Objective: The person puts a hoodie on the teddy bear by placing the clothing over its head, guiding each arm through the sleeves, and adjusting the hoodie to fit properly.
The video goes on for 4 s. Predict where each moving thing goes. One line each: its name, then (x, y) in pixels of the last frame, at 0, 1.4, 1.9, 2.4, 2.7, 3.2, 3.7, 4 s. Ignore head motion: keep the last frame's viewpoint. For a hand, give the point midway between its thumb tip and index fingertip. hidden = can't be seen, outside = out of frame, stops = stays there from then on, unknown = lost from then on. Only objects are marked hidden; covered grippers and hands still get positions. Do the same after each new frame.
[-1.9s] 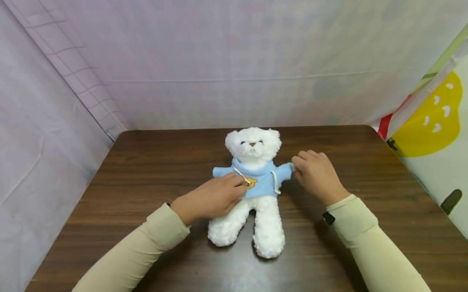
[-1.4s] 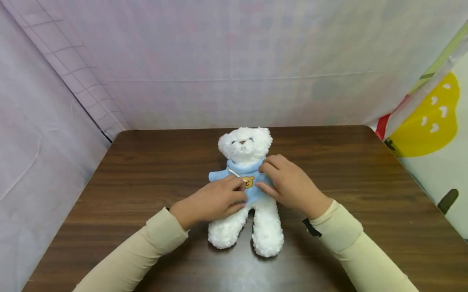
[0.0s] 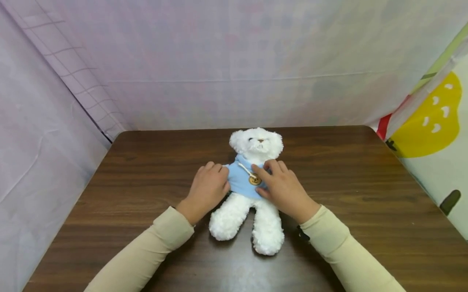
right hand: (260, 178) (262, 179) (261, 179) (260, 179) (260, 179) (259, 178) (255, 178) (267, 171)

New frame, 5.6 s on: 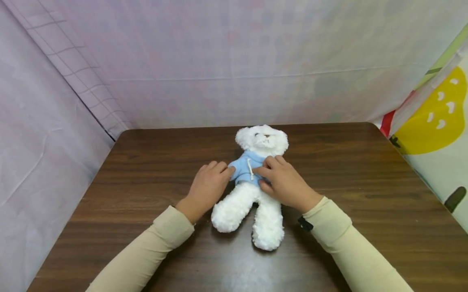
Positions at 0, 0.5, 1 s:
left hand: (239, 172) (229, 170) (225, 164)
right hand: (261, 176) (260, 179) (278, 184)

